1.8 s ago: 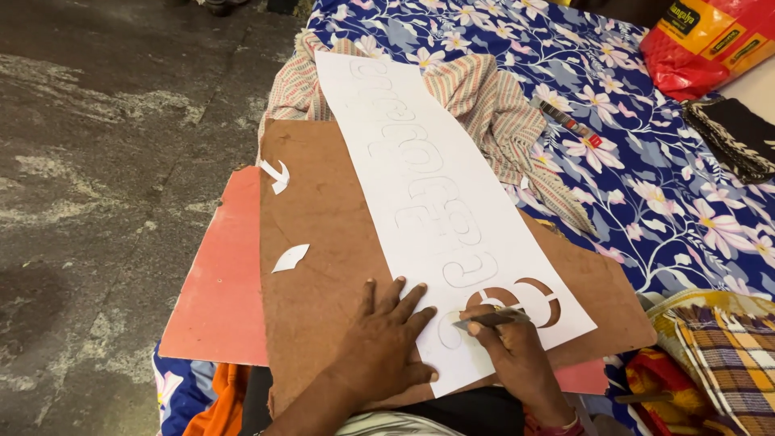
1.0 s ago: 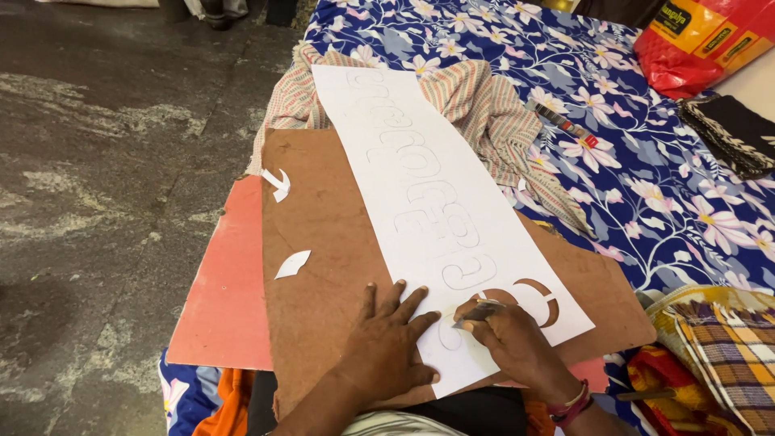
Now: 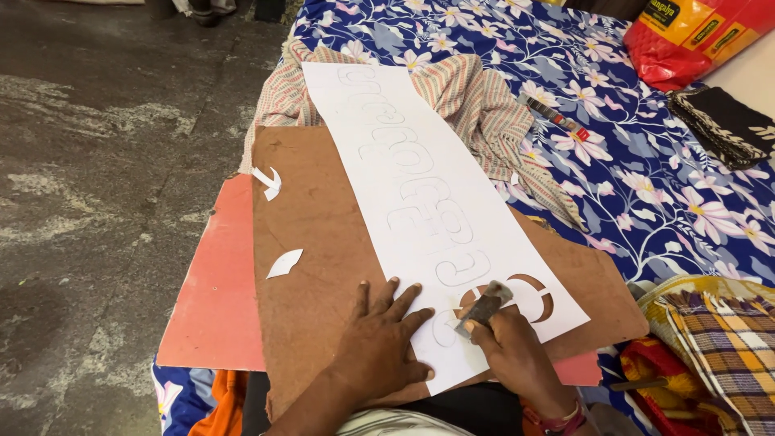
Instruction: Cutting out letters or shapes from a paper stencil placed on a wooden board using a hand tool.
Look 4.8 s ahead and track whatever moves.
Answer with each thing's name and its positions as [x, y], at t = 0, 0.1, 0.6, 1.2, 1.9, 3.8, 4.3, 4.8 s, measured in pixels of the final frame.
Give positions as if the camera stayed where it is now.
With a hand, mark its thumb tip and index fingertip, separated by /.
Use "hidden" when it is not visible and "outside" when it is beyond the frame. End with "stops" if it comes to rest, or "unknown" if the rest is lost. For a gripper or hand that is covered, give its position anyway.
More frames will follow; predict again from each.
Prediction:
white paper stencil sheet: [424, 208] [424, 208] [424, 208] [424, 208] [424, 208] [450, 222] [444, 214] [449, 204]
flat metal cutting blade: [483, 309] [486, 308] [492, 315] [495, 323] [522, 328] hidden hidden [554, 319]
left hand: [431, 379]/[430, 313] [431, 379]/[429, 312] [429, 377]/[428, 312] [429, 379]/[428, 312] [429, 384]/[429, 314] [410, 317]/[404, 281] [337, 353]/[339, 317] [335, 322]/[353, 291]
right hand: [471, 328]/[472, 329] [470, 326]/[470, 326] [474, 329]/[472, 324] [475, 336]/[472, 335] [511, 332]/[512, 329] unknown

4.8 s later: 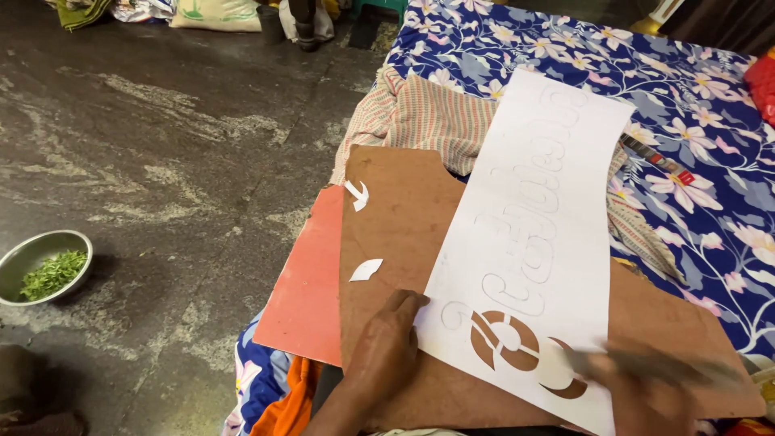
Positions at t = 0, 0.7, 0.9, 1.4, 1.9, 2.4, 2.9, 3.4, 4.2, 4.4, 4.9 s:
flat metal cutting blade: [642, 366] [497, 282] [492, 285] [487, 281] [481, 285] [480, 287] [478, 288] [473, 288] [463, 292] [463, 296] [462, 302]
left hand: [404, 328]/[424, 301] [439, 339]/[442, 308] [440, 346]/[433, 309] [448, 350]/[433, 307] stops
right hand: [584, 401]/[578, 389] [478, 291]/[477, 286] [473, 293]/[474, 287] [469, 291]/[469, 283] [466, 297]/[464, 290] [464, 299]/[464, 296] [462, 302]/[462, 299] [467, 304]/[460, 303] [459, 308]/[477, 314] [462, 309]/[479, 313] [460, 317]/[457, 316]

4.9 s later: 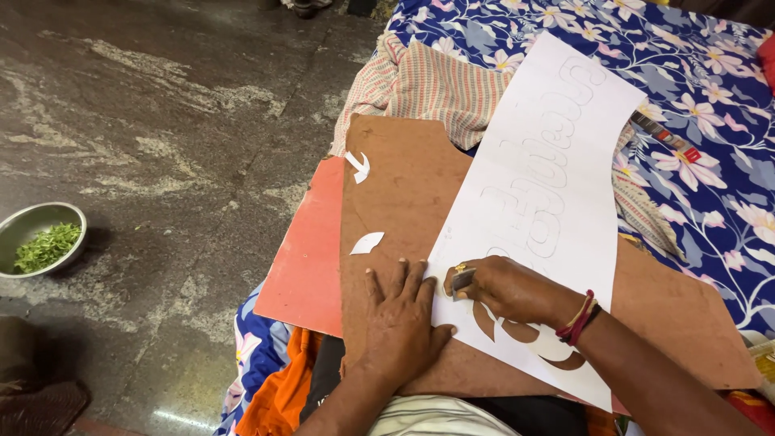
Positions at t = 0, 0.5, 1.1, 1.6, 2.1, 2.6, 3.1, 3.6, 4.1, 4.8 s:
flat metal cutting blade: [460, 281] [467, 296] [477, 341] [503, 307] [516, 274] [508, 260] [534, 273] [559, 278] [549, 276] [548, 279]
round C-shaped white paper cutout: hidden hidden hidden hidden hidden hidden [460, 262] hidden hidden [449, 388]
left hand: [451, 331]/[429, 281] [451, 330]/[429, 280] [450, 333]/[428, 281] [450, 332]/[428, 281] [451, 333]/[429, 282] [449, 331]/[427, 280] [449, 276]/[450, 251] [487, 269]/[489, 265] [457, 329]/[471, 318] [476, 327]/[470, 287]
right hand: [458, 296]/[456, 295] [464, 304]/[455, 299] [468, 331]/[457, 312] [475, 306]/[467, 291] [495, 274]/[484, 268] [490, 268]/[485, 291] [510, 266]/[497, 266] [539, 271]/[525, 266] [529, 270]/[514, 265] [527, 275]/[513, 270]

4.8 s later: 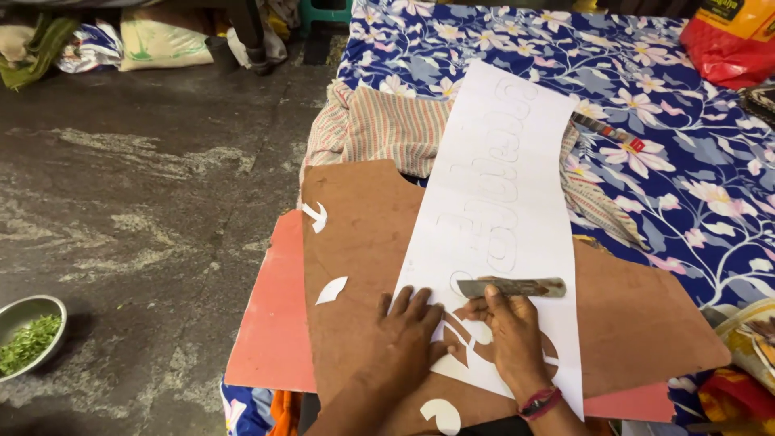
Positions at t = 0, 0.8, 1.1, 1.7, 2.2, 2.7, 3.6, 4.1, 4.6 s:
white paper stencil sheet: [493, 230] [493, 230] [498, 232] [513, 239] [488, 230] [445, 227] [436, 223] [438, 211] [440, 205]
flat metal cutting blade: [511, 288] [632, 381] [659, 372] [649, 385] [636, 328] [638, 318] [550, 339] [605, 345] [626, 348]
left hand: [452, 349]/[441, 310] [402, 378]/[390, 337] [402, 349]/[392, 323] [456, 263]/[474, 240] [417, 263]/[434, 226] [431, 292]/[419, 247] [443, 336]/[429, 283] [478, 366]/[486, 315] [491, 354]/[500, 324]
right hand: [491, 288]/[479, 286] [604, 378]/[593, 361] [630, 371]/[615, 360] [620, 393]/[612, 388] [610, 335]/[595, 330] [597, 312]/[587, 307] [526, 340]/[518, 328] [570, 339]/[562, 326] [593, 340]/[585, 329]

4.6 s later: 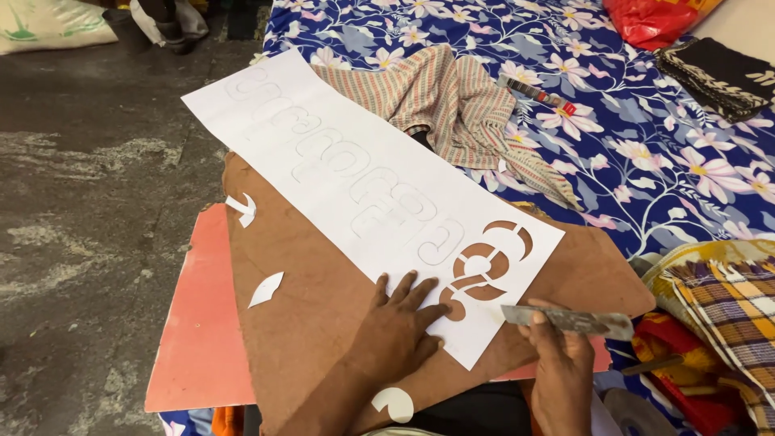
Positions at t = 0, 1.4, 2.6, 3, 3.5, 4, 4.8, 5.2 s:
flat metal cutting blade: [566, 321] [562, 313] [487, 290] [486, 299] [488, 297] [486, 289] [492, 291] [494, 291]
left hand: [438, 343]/[446, 311] [456, 337]/[459, 297] [454, 343]/[457, 290] [455, 345]/[458, 299] stops
right hand: [535, 317]/[527, 306] [529, 304]/[521, 292] [478, 300]/[470, 299] [477, 307]/[465, 295] [480, 305]/[468, 296] [478, 301]/[469, 297] [481, 303]/[482, 304] [483, 304]/[485, 305]

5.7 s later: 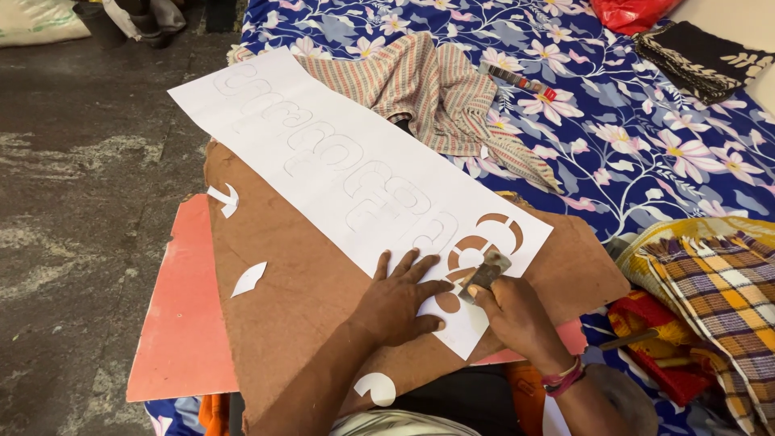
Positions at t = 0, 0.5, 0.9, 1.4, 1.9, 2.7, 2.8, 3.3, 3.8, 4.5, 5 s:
white paper stencil sheet: [363, 193] [363, 193] [363, 193] [363, 193] [363, 193] [363, 193] [363, 193] [363, 193] [365, 190] [341, 198] [341, 190]
flat metal cutting blade: [484, 277] [490, 279] [496, 282] [500, 286] [515, 294] [503, 284] [500, 284] [538, 285] [544, 255] [445, 283] [421, 289]
right hand: [473, 290]/[481, 298] [477, 292]/[483, 303] [481, 296]/[487, 307] [483, 297]/[482, 302] [488, 297]/[486, 301] [479, 293]/[476, 292] [475, 292]/[473, 291] [509, 283]/[502, 278] [514, 258]/[509, 250] [425, 293]/[418, 288] [406, 301]/[400, 299]

